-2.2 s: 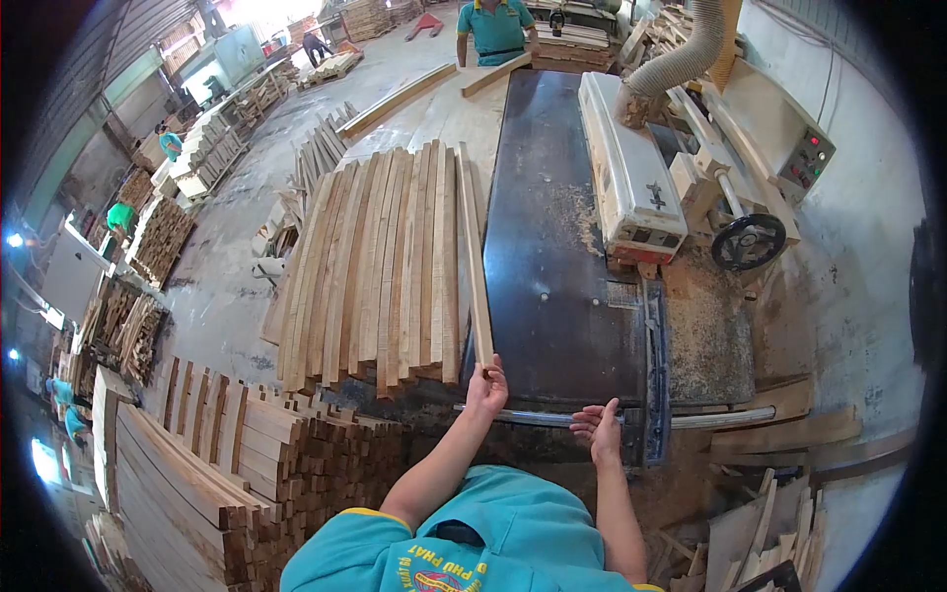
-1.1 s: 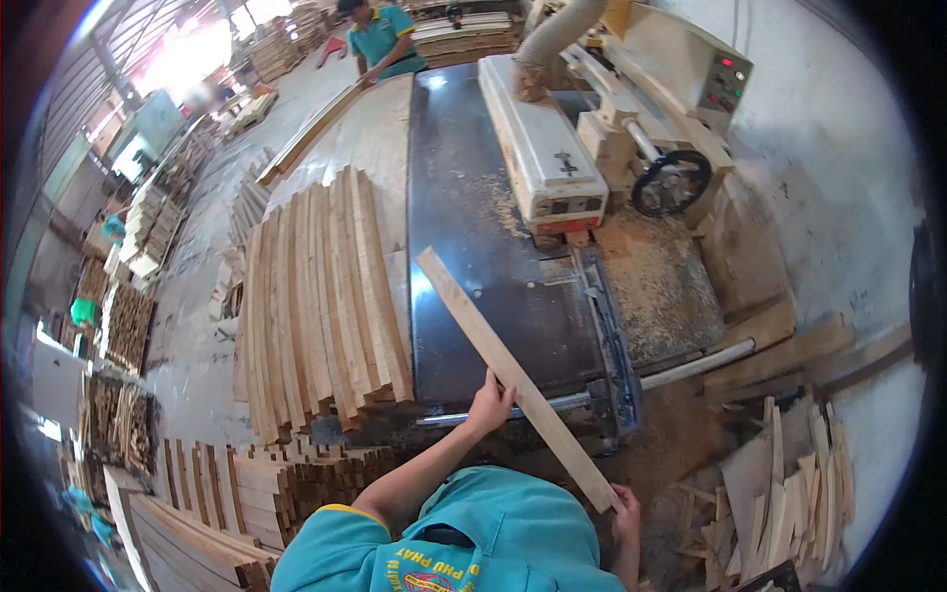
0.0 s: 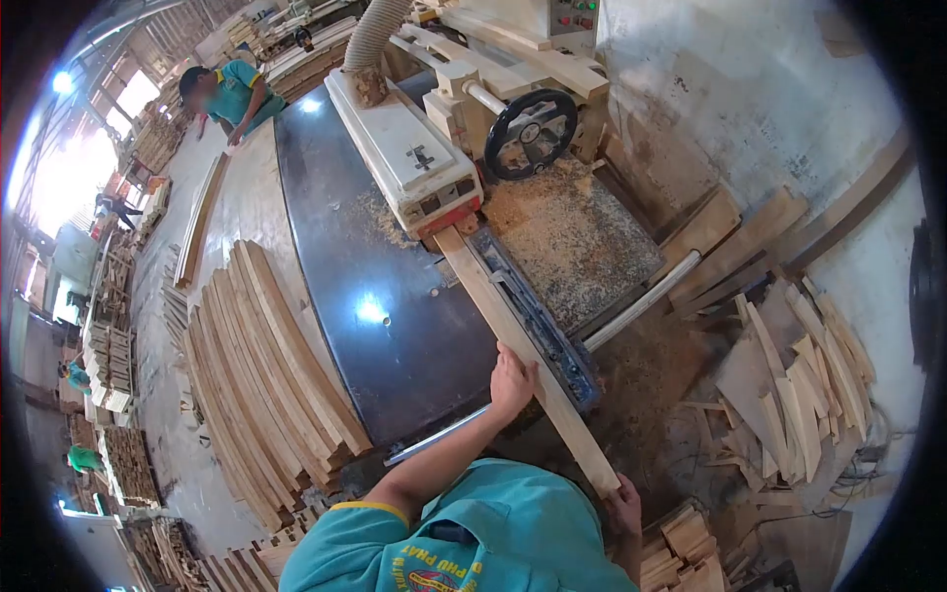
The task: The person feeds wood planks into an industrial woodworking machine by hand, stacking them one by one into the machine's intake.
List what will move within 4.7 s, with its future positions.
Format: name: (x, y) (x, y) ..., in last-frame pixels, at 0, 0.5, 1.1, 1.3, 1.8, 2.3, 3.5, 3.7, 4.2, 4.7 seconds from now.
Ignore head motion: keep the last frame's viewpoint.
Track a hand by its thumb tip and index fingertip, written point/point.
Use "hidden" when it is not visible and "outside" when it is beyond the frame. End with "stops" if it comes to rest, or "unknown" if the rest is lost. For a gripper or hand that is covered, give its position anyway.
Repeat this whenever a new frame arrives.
light wooden plank: (528, 355) (497, 304) (448, 293) (433, 298) (382, 317) (382, 317) hidden hidden hidden hidden
light wooden plank: (303, 348) (303, 348) (303, 348) (303, 348) (298, 353) (327, 368) (527, 387) (533, 381) (521, 354) (500, 311)
left hand: (535, 363)/(502, 341) (495, 301)/(465, 284) (458, 304)/(451, 299) (419, 379)/(427, 375) (352, 445)/(365, 438) (419, 452)/(431, 453) (540, 407)/(516, 378) (549, 401)/(520, 373) (536, 369)/(503, 346) (501, 311)/(467, 294)
right hand: (609, 490)/(615, 474) (580, 437)/(581, 432) (540, 375)/(525, 399) (526, 354)/(513, 377) (489, 344)/(476, 368) (430, 442)/(430, 436) (627, 507)/(622, 501) (631, 504)/(629, 494) (615, 488)/(617, 475) (584, 437)/(579, 436)

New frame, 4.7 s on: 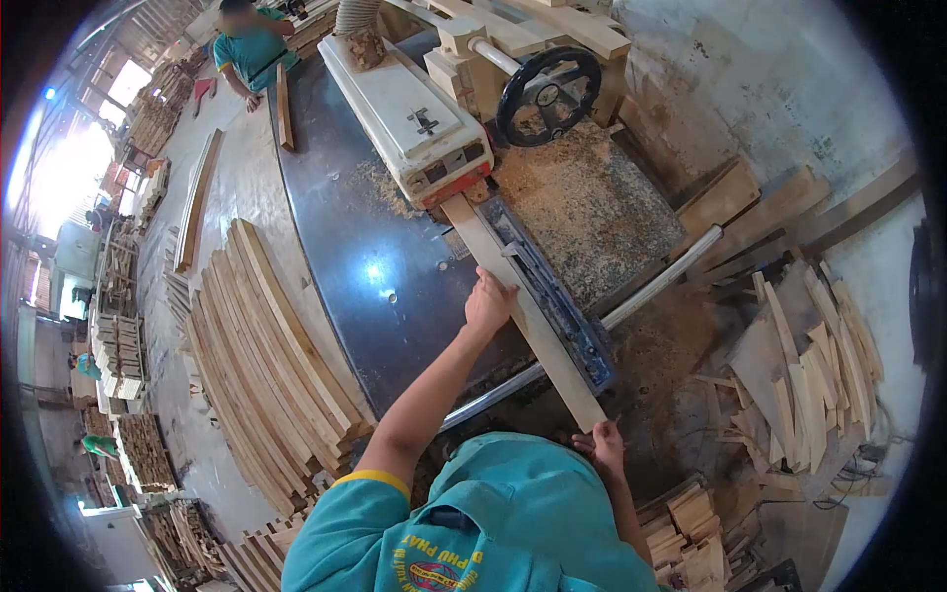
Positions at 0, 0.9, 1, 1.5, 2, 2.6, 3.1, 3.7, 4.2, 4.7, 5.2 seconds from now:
light wooden plank: (518, 300) (418, 315) (364, 336) (364, 336) (364, 336) hidden hidden hidden hidden hidden hidden
pale wooden plank with knot: (289, 326) (289, 326) (289, 326) (289, 326) (289, 317) (303, 311) (350, 361) (476, 395) (542, 373) (543, 359) (535, 362)
left hand: (515, 287)/(478, 269) (441, 329)/(442, 325) (408, 360)/(416, 357) (335, 433)/(354, 417) (346, 396)/(361, 389) (373, 374)/(386, 373) (486, 452)/(495, 447) (505, 402)/(480, 378) (556, 385)/(524, 353) (562, 368)/(527, 342) (560, 379)/(534, 365)
right hand: (599, 421)/(594, 420) (541, 330)/(522, 353) (531, 339)/(516, 364) (519, 390)/(507, 410) (531, 396)/(517, 415) (525, 397)/(516, 412) (474, 419)/(469, 408) (639, 464)/(634, 457) (634, 487)/(630, 477) (633, 483)/(635, 468) (625, 498)/(646, 476)

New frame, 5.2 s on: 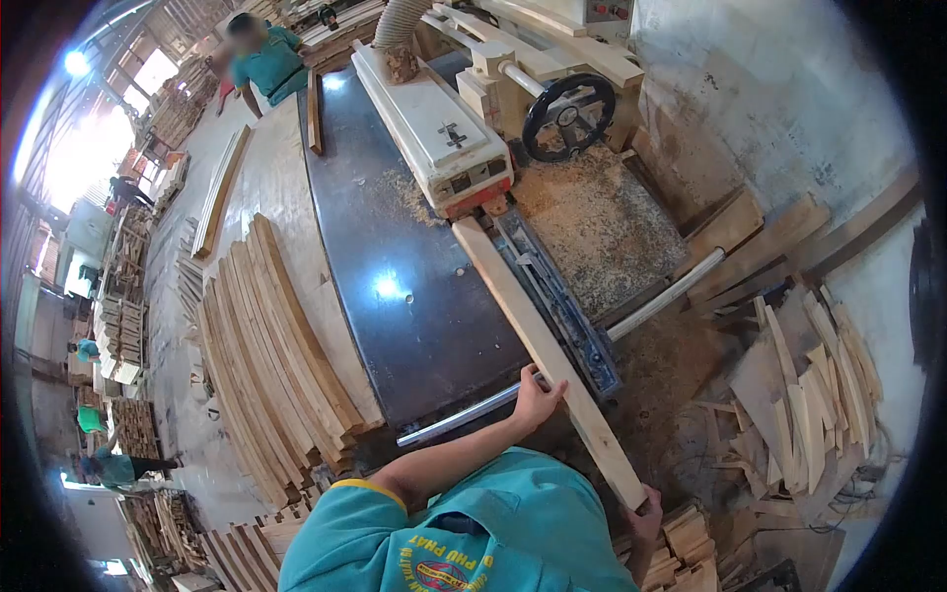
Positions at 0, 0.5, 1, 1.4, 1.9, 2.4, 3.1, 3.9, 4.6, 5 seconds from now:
pale wooden plank with knot: (546, 352) (550, 361) (551, 337) (529, 287) (501, 271) (414, 297) (414, 297) hidden hidden hidden
light wooden plank: (299, 326) (299, 326) (299, 326) (299, 326) (299, 326) (299, 326) (307, 310) (343, 325) (384, 359) (465, 375)
left hand: (566, 381)/(541, 368) (563, 393)/(545, 364) (563, 361)/(532, 336) (534, 306)/(506, 287) (503, 258)/(482, 250) (386, 392)/(396, 391) (354, 400)/(369, 387) (428, 411)/(438, 417) (436, 418)/(436, 411) (494, 397)/(481, 382)
right hand: (624, 504)/(645, 484) (635, 494)/(616, 501) (620, 482)/(612, 485) (599, 431)/(587, 433) (571, 380)/(552, 410) (555, 391)/(543, 414) (537, 413)/(530, 432) (484, 409)/(485, 415) (519, 432)/(519, 418) (603, 471)/(617, 445)

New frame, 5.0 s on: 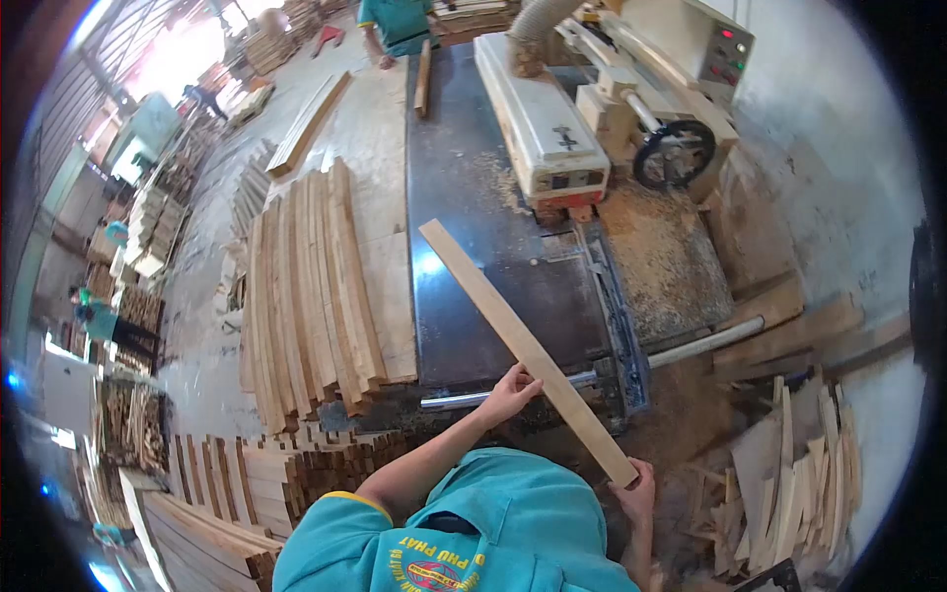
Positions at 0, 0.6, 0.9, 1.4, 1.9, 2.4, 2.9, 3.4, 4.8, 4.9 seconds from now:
light wooden plank: (525, 348) (606, 364) (614, 358) (607, 322) (601, 293) (566, 268) (566, 268) (566, 268) hidden hidden
light wooden plank: (355, 272) (355, 272) (355, 272) (355, 272) (355, 272) (355, 272) (355, 272) (357, 262) (454, 325) (473, 336)
left hand: (539, 380)/(528, 365) (602, 411)/(599, 374) (608, 407)/(604, 373) (601, 344)/(577, 311) (586, 287)/(567, 267) (512, 311)/(513, 307) (359, 375)/(377, 374) (365, 361)/(388, 355) (518, 410)/(511, 402) (505, 385)/(485, 371)
right hand: (610, 484)/(629, 462) (638, 518)/(615, 517) (643, 516)/(620, 526) (616, 477)/(616, 469) (617, 420)/(599, 431) (614, 420)/(592, 433) (601, 428)/(586, 440) (594, 430)/(581, 438) (561, 420)/(562, 408) (584, 434)/(586, 421)

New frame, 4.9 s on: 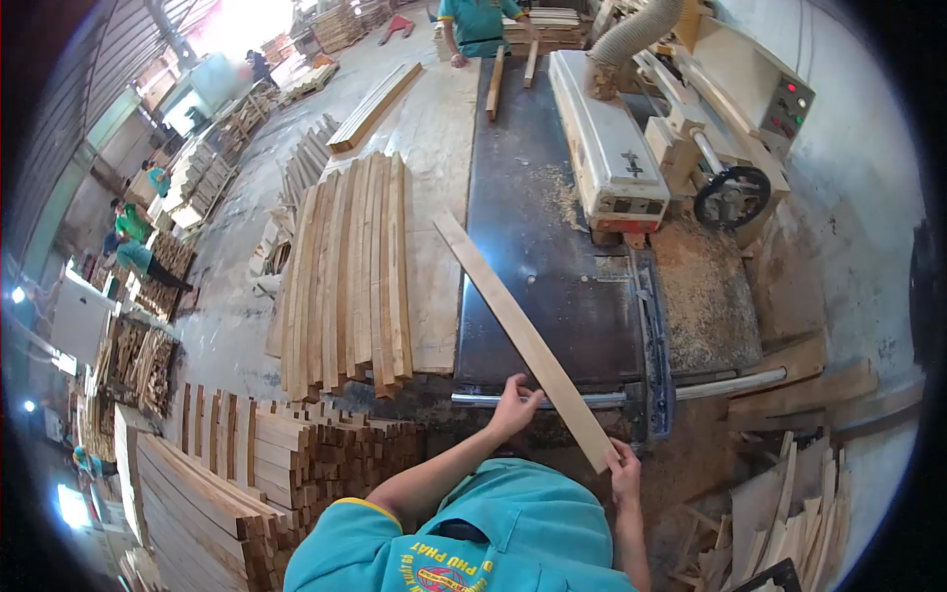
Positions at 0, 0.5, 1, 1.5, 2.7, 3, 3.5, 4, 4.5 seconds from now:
light wooden plank: (524, 337) (627, 388) (667, 384) (667, 330) (595, 283) (595, 283) (595, 283) hidden hidden
light wooden plank: (400, 263) (400, 263) (400, 263) (400, 263) (400, 263) (396, 269) (436, 273) (471, 303) (528, 324)
left hand: (542, 392)/(523, 375) (609, 428)/(597, 385) (635, 421)/(624, 380) (637, 355)/(617, 318) (445, 364)/(454, 369) (379, 368)/(408, 366) (455, 372)/(461, 375) (523, 416)/(519, 415) (529, 370)/(529, 368)
right hand: (607, 452)/(610, 439) (630, 542)/(637, 532) (627, 546)/(636, 534) (626, 492)/(637, 480) (632, 422)/(606, 433) (614, 420)/(589, 432) (573, 418)/(558, 430) (528, 417)/(534, 401) (613, 437)/(587, 440)

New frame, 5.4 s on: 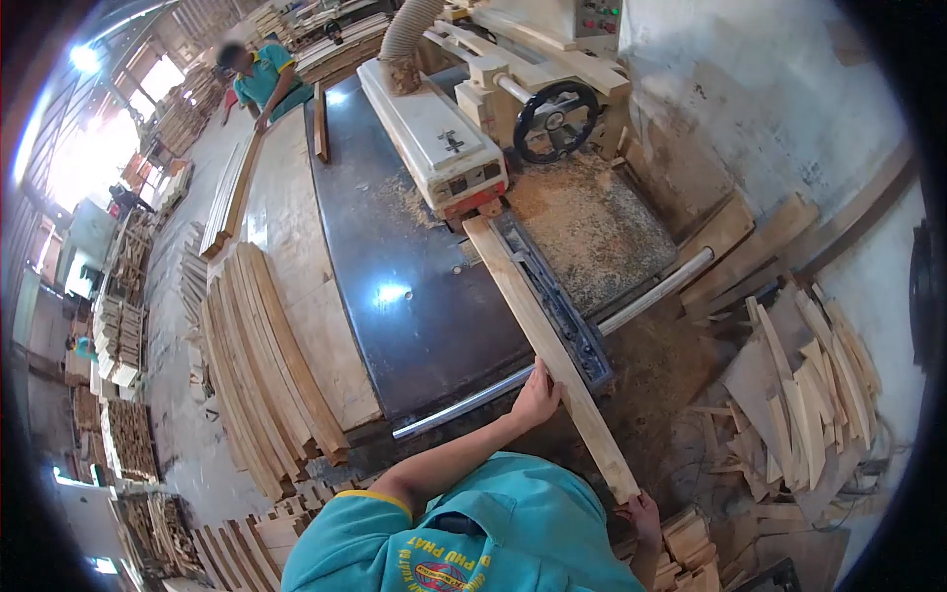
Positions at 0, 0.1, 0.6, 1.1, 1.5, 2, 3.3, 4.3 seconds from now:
light wooden plank: (549, 348) (550, 348) (541, 329) (521, 298) (512, 284) (487, 269) hidden hidden
light wooden plank: (284, 352) (284, 352) (284, 352) (284, 352) (284, 352) (284, 352) (368, 355) (538, 365)
left hand: (560, 383)/(540, 352) (561, 382)/(541, 352) (555, 346)/(521, 322) (523, 291)/(487, 272) (500, 257)/(472, 243) (417, 350)/(413, 345) (464, 440)/(472, 437) (549, 390)/(519, 359)
right hand: (634, 494)/(627, 490) (632, 493)/(627, 490) (619, 469)/(616, 464) (590, 414)/(583, 421) (568, 372)/(548, 400) (536, 390)/(527, 417) (466, 421)/(463, 410) (625, 495)/(628, 486)

